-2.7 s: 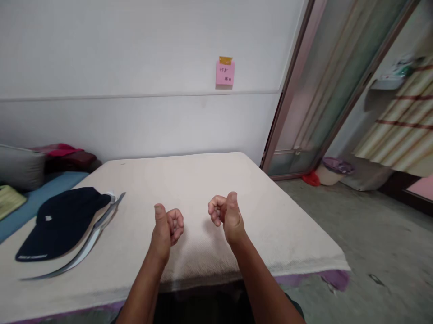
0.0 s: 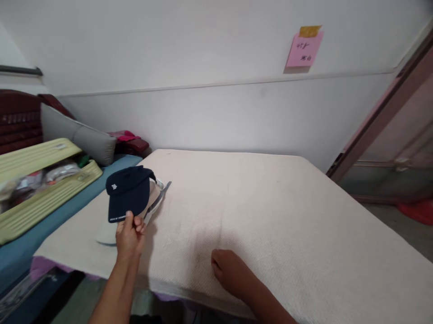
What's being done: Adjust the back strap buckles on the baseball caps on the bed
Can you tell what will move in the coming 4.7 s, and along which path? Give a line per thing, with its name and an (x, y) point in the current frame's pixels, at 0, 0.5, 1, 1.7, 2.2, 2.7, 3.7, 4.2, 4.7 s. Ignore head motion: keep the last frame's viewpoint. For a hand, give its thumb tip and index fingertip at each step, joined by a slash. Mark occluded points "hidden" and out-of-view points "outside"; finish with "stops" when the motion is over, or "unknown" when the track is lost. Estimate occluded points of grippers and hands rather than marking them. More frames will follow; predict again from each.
navy baseball cap: (129, 191) (224, 212) (279, 253) (247, 274) (255, 291) (254, 300) (256, 318) (255, 321) (257, 323)
left hand: (135, 210)/(134, 223) (216, 247)/(217, 266) (218, 242)/(243, 246) (211, 266)/(227, 258) (221, 295)/(234, 266) (232, 253)/(236, 256) (244, 262)/(246, 269) (246, 265)/(249, 269) (245, 267)/(247, 269)
right hand: (217, 262)/(218, 269) (264, 217)/(245, 216) (306, 246)/(287, 228) (268, 272)/(250, 242) (280, 261)/(264, 247) (276, 282)/(264, 265) (255, 241)/(249, 256) (255, 245)/(252, 253) (254, 249)/(258, 261)

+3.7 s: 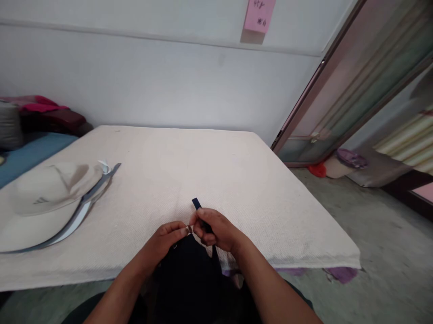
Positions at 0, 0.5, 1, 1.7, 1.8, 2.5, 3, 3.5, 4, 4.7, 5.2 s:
right hand: (199, 209)/(193, 224) (198, 212)/(196, 220) (197, 216)/(201, 225) (194, 226)/(198, 231) (194, 227)/(197, 232) (194, 233)/(197, 236) (195, 234)/(197, 237) (195, 236)/(198, 239) (195, 234)/(197, 235) (196, 234)/(195, 233) (197, 233)/(196, 231)

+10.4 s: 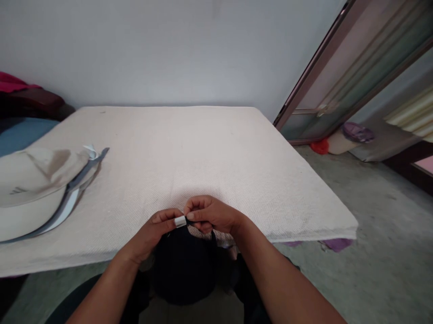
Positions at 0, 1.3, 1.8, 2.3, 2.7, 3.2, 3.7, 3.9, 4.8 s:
left hand: (180, 221)/(184, 215) (184, 220)/(182, 218) (183, 221)/(178, 218) (185, 224)/(185, 216) (180, 214)/(180, 220) (182, 214)/(183, 216) (181, 223)/(176, 227) (180, 222)/(173, 227) (187, 217)/(191, 224)
right hand: (189, 218)/(188, 216) (190, 213)/(181, 208) (194, 214)/(188, 210) (190, 216)/(184, 211) (187, 216)/(184, 212) (187, 223)/(187, 215) (191, 225)/(192, 218) (190, 224)/(191, 217) (189, 229)/(187, 223)

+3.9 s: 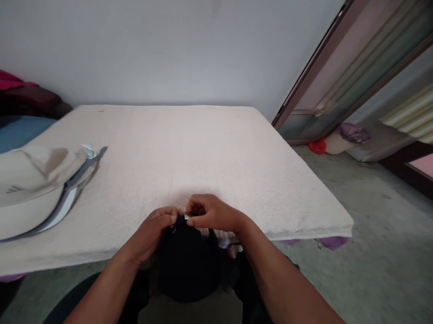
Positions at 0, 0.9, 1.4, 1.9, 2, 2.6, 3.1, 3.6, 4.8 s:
navy baseball cap: (189, 260) (188, 260) (189, 261) (189, 260) (189, 259) (193, 245) (181, 220) (169, 207) (192, 163)
left hand: (178, 220)/(172, 225) (186, 216)/(189, 223) (187, 218)/(187, 225) (184, 218)/(183, 223) (185, 218)/(183, 223) (171, 207)/(177, 206) (155, 189)/(163, 184) (127, 176)/(136, 160) (188, 169)/(191, 159)
right hand: (189, 223)/(189, 216) (188, 227)/(186, 222) (186, 228)/(186, 220) (191, 222)/(188, 215) (192, 223)/(189, 216) (213, 184)/(209, 182) (213, 179)/(207, 179) (209, 203)/(204, 193) (233, 170)/(233, 174)

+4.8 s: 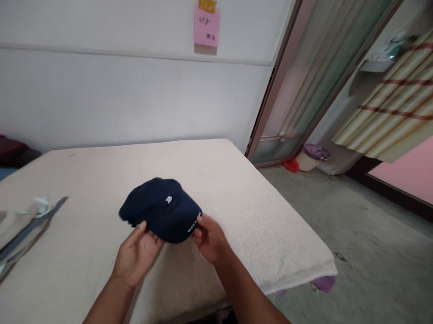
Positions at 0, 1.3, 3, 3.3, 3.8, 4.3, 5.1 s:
navy baseball cap: (161, 209) (227, 167) stops
cream baseball cap: (14, 227) (14, 227) (14, 227) outside outside (100, 233) (117, 314)
left hand: (149, 222)/(152, 210) (119, 233)/(116, 232) outside outside outside (73, 285)/(76, 286) (72, 284)/(90, 282)
right hand: (199, 216)/(201, 220) (234, 200)/(238, 196) (131, 247)/(132, 244) (129, 247)/(130, 245) (130, 248)/(129, 246) (143, 215)/(128, 221) (161, 292)/(152, 276)

